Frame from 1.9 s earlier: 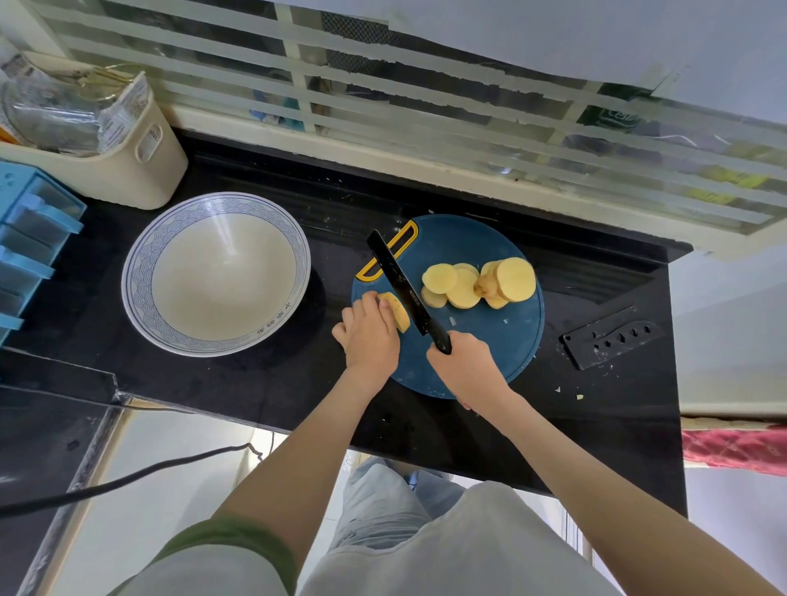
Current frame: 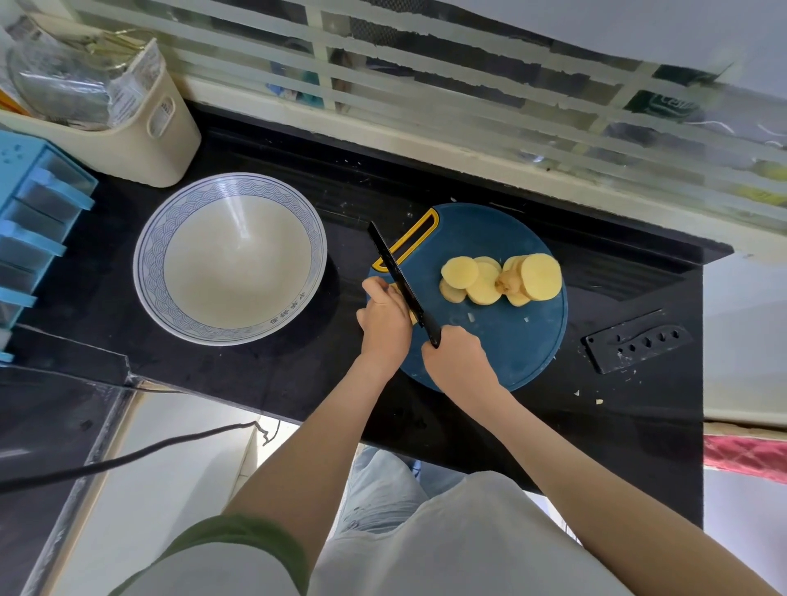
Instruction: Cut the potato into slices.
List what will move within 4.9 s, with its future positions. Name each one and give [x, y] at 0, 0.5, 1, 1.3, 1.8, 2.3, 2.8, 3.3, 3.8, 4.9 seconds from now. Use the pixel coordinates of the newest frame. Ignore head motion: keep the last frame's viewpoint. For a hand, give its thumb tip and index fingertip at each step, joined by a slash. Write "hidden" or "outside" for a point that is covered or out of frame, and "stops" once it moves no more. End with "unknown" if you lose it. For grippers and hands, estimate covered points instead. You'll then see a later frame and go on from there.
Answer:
black kitchen knife: [405, 286] [405, 288] [414, 296] [416, 295] [407, 300] [435, 285] [497, 261] [524, 270] [543, 257] [576, 260]
potato piece (slices, strips): hidden [401, 297] [403, 300] [404, 302] [407, 305] [396, 298] [447, 307] [466, 302] [463, 302] [486, 281]
small round potato slice: [460, 272] [460, 272] [460, 272] [460, 272] [460, 272] [460, 272] [460, 272] [460, 272] [460, 272] [471, 241]
right hand: [431, 340]/[437, 354] [431, 340]/[439, 352] [440, 347]/[449, 359] [442, 349]/[449, 359] [437, 350]/[445, 360] [459, 336]/[470, 347] [514, 310]/[521, 328] [546, 319]/[560, 333] [558, 310]/[560, 325] [573, 314]/[573, 332]

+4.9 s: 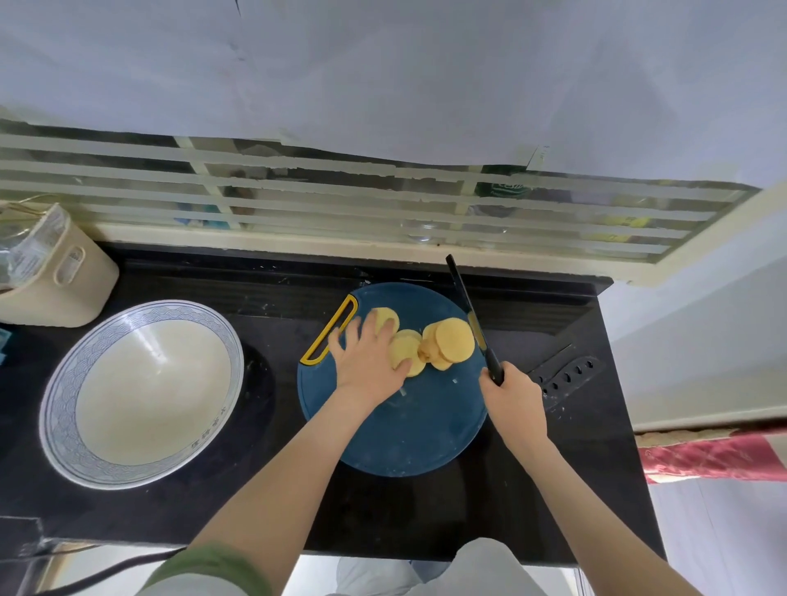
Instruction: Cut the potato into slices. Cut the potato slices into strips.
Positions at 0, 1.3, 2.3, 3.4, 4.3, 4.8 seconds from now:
black kitchen knife: [475, 321] [473, 348] [458, 361] [440, 386] [378, 421] [403, 372]
potato piece (slices, strips): [405, 354] [419, 378] [404, 414] [410, 417] [329, 418] [366, 413]
small round potato slice: [384, 320] [377, 345] stops
small stack of overlapping potato slices: hidden [357, 356] [367, 357] [367, 357] [367, 357] [380, 326]
pile of potato slices: [448, 342] [436, 344] [446, 362] stops
left hand: [409, 354]/[390, 315] [436, 392]/[413, 359] [418, 434]/[386, 384] [431, 427]/[387, 397] [351, 424]/[310, 402] [390, 418]/[340, 386]
right hand: [485, 371]/[488, 388] [468, 397]/[470, 414] [462, 412]/[466, 428] [461, 434]/[470, 448] [417, 459]/[427, 470] [431, 411]/[439, 425]

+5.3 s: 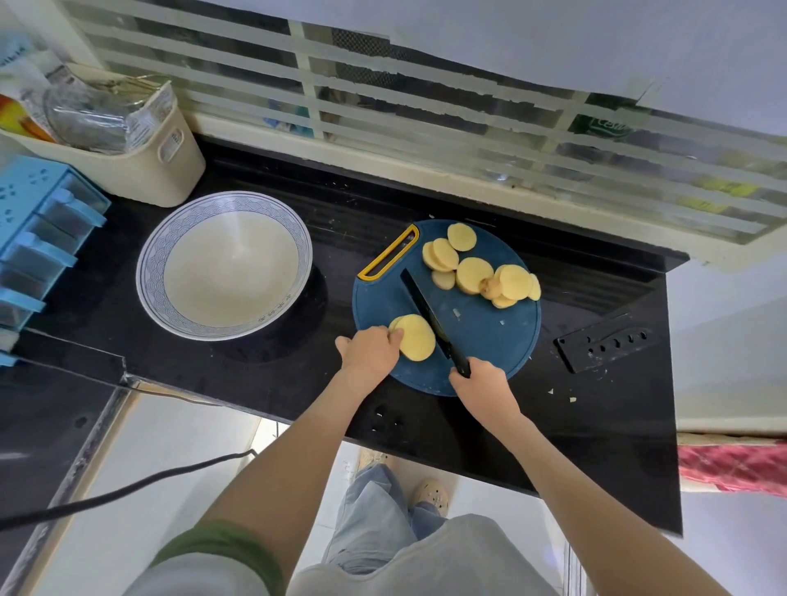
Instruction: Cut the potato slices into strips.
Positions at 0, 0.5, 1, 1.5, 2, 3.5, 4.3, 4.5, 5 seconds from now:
black kitchen knife: [434, 322] [431, 319] [435, 312] [433, 313] [428, 320] [430, 304] [420, 320] [420, 308] [417, 320]
left hand: [393, 321]/[384, 348] [401, 317]/[382, 335] [427, 348]/[400, 308] [399, 321]/[386, 338] [400, 320]/[387, 333] [400, 323]/[389, 340] stops
right hand: [455, 369]/[459, 383] [449, 364]/[454, 379] [453, 355]/[460, 371] [446, 358]/[448, 374] [445, 370]/[446, 382] [448, 356]/[449, 367] [437, 371]/[437, 380] [438, 357]/[437, 369] [435, 371]/[435, 383]

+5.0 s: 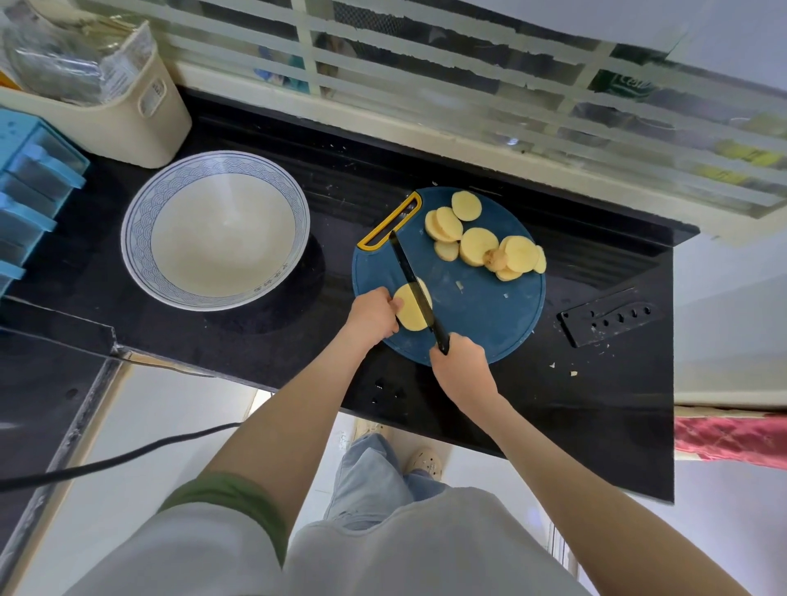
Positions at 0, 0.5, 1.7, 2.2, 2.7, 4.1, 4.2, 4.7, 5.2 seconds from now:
left hand: [397, 296]/[392, 310] [397, 299]/[392, 310] [401, 304]/[393, 312] [400, 301]/[398, 311] [398, 301]/[397, 309] [399, 300]/[398, 309] [398, 302]/[397, 309] [398, 310]/[396, 309] [398, 314]/[391, 309]
right hand: [436, 344]/[437, 356] [433, 341]/[434, 349] [455, 353]/[456, 364] [450, 349]/[452, 363] [445, 349]/[446, 359] [447, 354]/[450, 360] [446, 354]/[449, 360] [451, 355]/[452, 364] [444, 340]/[448, 352]

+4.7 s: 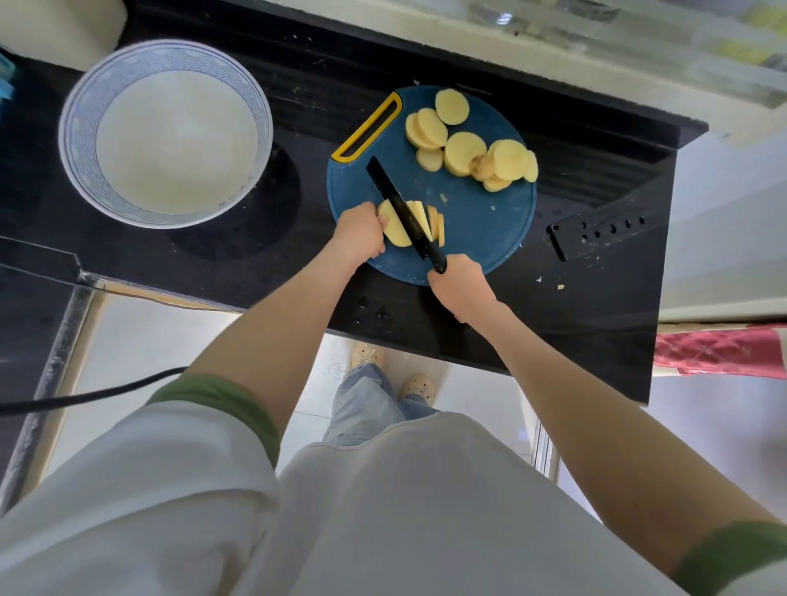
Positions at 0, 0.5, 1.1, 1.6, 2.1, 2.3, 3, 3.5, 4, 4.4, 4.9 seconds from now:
black kitchen knife: [407, 216] [399, 201] [402, 207] [398, 212] [395, 194] [402, 193] [390, 210] [388, 211] [403, 182] [426, 158] [471, 155]
potato piece (slices, strips): [400, 224] [399, 222] [401, 218] [400, 221] [394, 222] [392, 226] [394, 220] [398, 223] [405, 214] [409, 211] [423, 202]
left hand: [379, 228]/[377, 228] [379, 232]/[373, 228] [379, 219]/[380, 226] [378, 226]/[380, 226] [378, 229]/[381, 227] [378, 218]/[381, 228] [371, 233]/[382, 232] [378, 239]/[382, 233] [387, 224]/[397, 229] [377, 202]/[379, 210] [420, 209]/[392, 187]
right hand: [435, 271]/[436, 280] [427, 257]/[431, 268] [429, 262]/[430, 273] [424, 267]/[428, 272] [420, 246]/[420, 260] [430, 252]/[432, 265] [419, 265]/[422, 270] [419, 262]/[424, 270] [429, 241]/[434, 250] [452, 218]/[458, 232] [484, 217]/[486, 233]

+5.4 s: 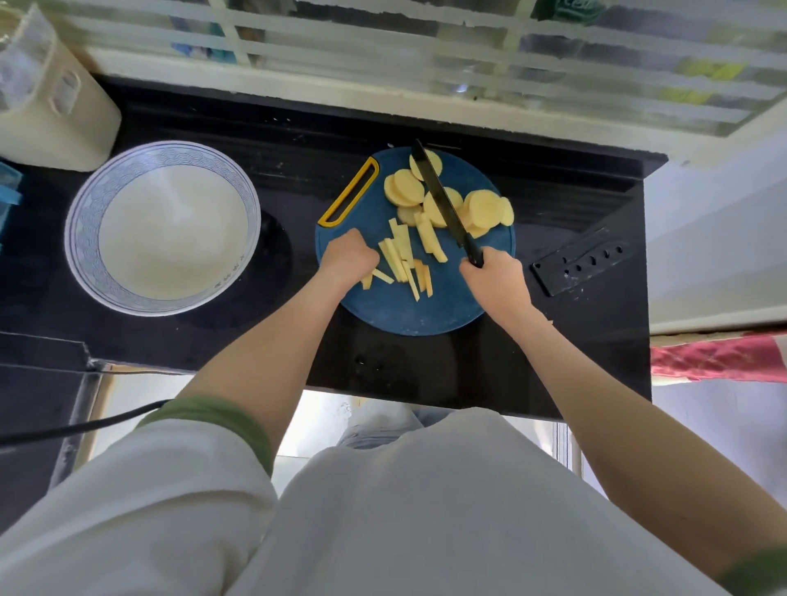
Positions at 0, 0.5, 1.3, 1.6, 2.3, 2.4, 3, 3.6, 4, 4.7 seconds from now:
black kitchen knife: [446, 206] [434, 204] [481, 202] [479, 198] [468, 221] [464, 220] [487, 210] [485, 209] [488, 208] [475, 211]
potato piece (slices, strips): [405, 257] [405, 257] [421, 261] [441, 279] [431, 282] [431, 282] [440, 281] [440, 280] [455, 276] [442, 281]
left hand: [367, 252]/[363, 252] [378, 241]/[344, 231] [429, 251]/[407, 225] [447, 278]/[448, 255] [405, 292]/[387, 276] [396, 288]/[386, 277] [434, 249]/[432, 250] [429, 275]/[424, 256] [464, 282]/[461, 250] [439, 304]/[439, 253]
right hand: [467, 258]/[474, 275] [457, 254]/[462, 270] [493, 257]/[499, 275] [490, 252]/[499, 272] [471, 264]/[484, 281] [469, 263]/[481, 280] [491, 254]/[497, 271] [489, 253]/[497, 269] [491, 251]/[498, 268] [479, 255]/[486, 273]

